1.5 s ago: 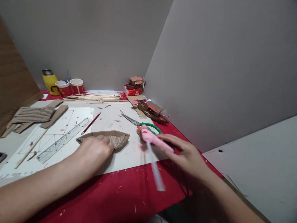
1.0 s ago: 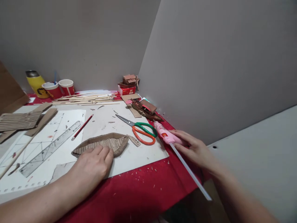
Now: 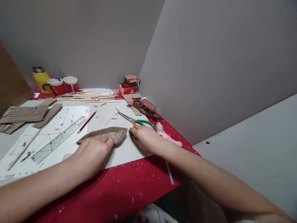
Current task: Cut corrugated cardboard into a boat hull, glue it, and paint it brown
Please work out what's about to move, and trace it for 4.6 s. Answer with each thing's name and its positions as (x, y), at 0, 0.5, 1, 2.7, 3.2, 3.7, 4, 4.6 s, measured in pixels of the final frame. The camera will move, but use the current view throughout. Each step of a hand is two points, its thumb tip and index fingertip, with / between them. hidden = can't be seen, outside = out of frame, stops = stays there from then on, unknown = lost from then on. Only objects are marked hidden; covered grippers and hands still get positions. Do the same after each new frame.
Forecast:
cardboard boat hull: (104, 136) (101, 142) (101, 142) (78, 111) (73, 102) (73, 101) (75, 102) (80, 102)
small corrugated cardboard scrap: (132, 134) (98, 214) hidden hidden hidden hidden hidden hidden
left hand: (105, 148)/(110, 148) (87, 108)/(89, 107) (94, 125)/(100, 124) (69, 112)/(69, 115) (66, 104)/(66, 106) (64, 103)/(64, 106) (66, 103)/(66, 107) (67, 105)/(66, 107)
right hand: (135, 135)/(132, 137) (101, 218)/(87, 202) outside/(119, 184) (106, 121)/(111, 113) unknown

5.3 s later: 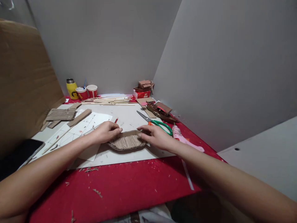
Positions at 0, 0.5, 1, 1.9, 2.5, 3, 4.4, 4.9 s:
cardboard boat hull: (128, 141) (127, 138) (128, 133) stops
red pencil: (116, 121) (100, 115) (99, 112) (98, 119) stops
left hand: (121, 131)/(118, 138) (104, 122)/(105, 124) (106, 120)/(106, 119) (124, 137)/(125, 141) (123, 138)/(125, 137) (119, 138)/(122, 137) stops
right hand: (139, 134)/(136, 130) (139, 128)/(135, 130) (142, 126)/(138, 122) (130, 146)/(132, 141) (129, 143)/(127, 138) (130, 142)/(125, 135) (128, 140)/(123, 137) (126, 140)/(122, 136)

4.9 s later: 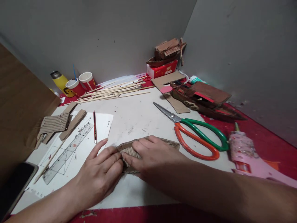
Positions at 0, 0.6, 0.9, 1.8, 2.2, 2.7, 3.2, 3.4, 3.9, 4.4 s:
cardboard boat hull: (135, 154) (135, 155) (139, 156) (138, 157) (139, 159) (136, 158) (136, 161) (136, 161) (133, 161) (135, 156)
left hand: (118, 166)/(124, 165) (102, 144)/(104, 143) (117, 153)/(117, 162) unknown
right hand: (133, 162)/(127, 155) (135, 164)/(125, 155) (135, 163)/(127, 157) (132, 170)/(125, 164) (134, 178)/(135, 173) (135, 190)/(129, 174) (138, 162)/(129, 136) (139, 160)/(128, 137) (150, 189)/(144, 173) (142, 170)/(140, 170)

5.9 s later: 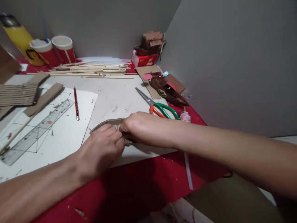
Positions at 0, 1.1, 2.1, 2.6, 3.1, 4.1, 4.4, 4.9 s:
cardboard boat hull: (118, 129) (119, 130) (119, 135) (127, 130) (126, 126) stops
paper cup of brown paint: (45, 52) (45, 52) (45, 52) (45, 52) (38, 53) (113, 85) (132, 98) (132, 103)
blue paintbrush: (45, 31) (45, 31) (45, 31) (45, 31) (45, 31) (45, 31) (45, 31) (141, 111)
left hand: (122, 141)/(121, 147) (123, 142)/(128, 140) (118, 148)/(125, 142) (112, 127)/(115, 112) (42, 52)/(34, 46) (111, 87)/(109, 89) (128, 101)/(122, 106) (126, 109)/(123, 113)
right hand: (129, 132)/(131, 139) (132, 125)/(133, 131) (153, 114)/(147, 118) (157, 100)/(156, 110) (191, 90)/(186, 108) (176, 97)/(170, 112) (172, 94)/(169, 107) (152, 101)/(142, 99)

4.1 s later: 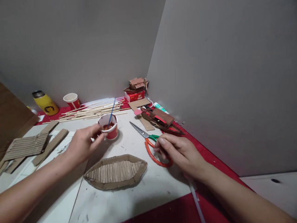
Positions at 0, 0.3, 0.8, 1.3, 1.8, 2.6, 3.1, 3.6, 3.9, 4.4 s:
paper cup of brown paint: (109, 127) (126, 138) (126, 142) (121, 140) (118, 137) (120, 138) (116, 138) stops
blue paintbrush: (112, 111) (112, 111) (138, 143) (143, 135) (145, 131) (140, 142) (155, 140) (125, 174) stops
left hand: (105, 134)/(104, 135) (119, 146)/(116, 150) (119, 152)/(117, 156) (117, 148)/(113, 153) (115, 146)/(110, 149) (115, 149)/(110, 152) (109, 149)/(113, 141) (92, 161)/(96, 157) (93, 165)/(100, 162) (94, 166)/(102, 165)
right hand: (159, 139)/(160, 152) (155, 137)/(158, 147) (138, 146)/(131, 144) (144, 136)/(142, 136) (152, 127)/(150, 130) (143, 146)/(136, 144) (166, 137)/(162, 140) (140, 178)/(131, 179) (139, 181)/(127, 180) (140, 181)/(126, 179)

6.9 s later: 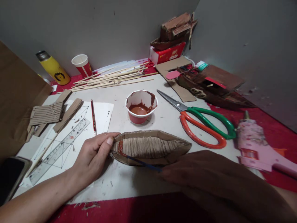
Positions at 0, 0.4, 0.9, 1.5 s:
blue paintbrush: (151, 167) (152, 166) (150, 160) (150, 164)
right hand: (190, 187)/(164, 176) (189, 187)/(164, 175) (186, 184)/(161, 171) (190, 189)/(163, 176)

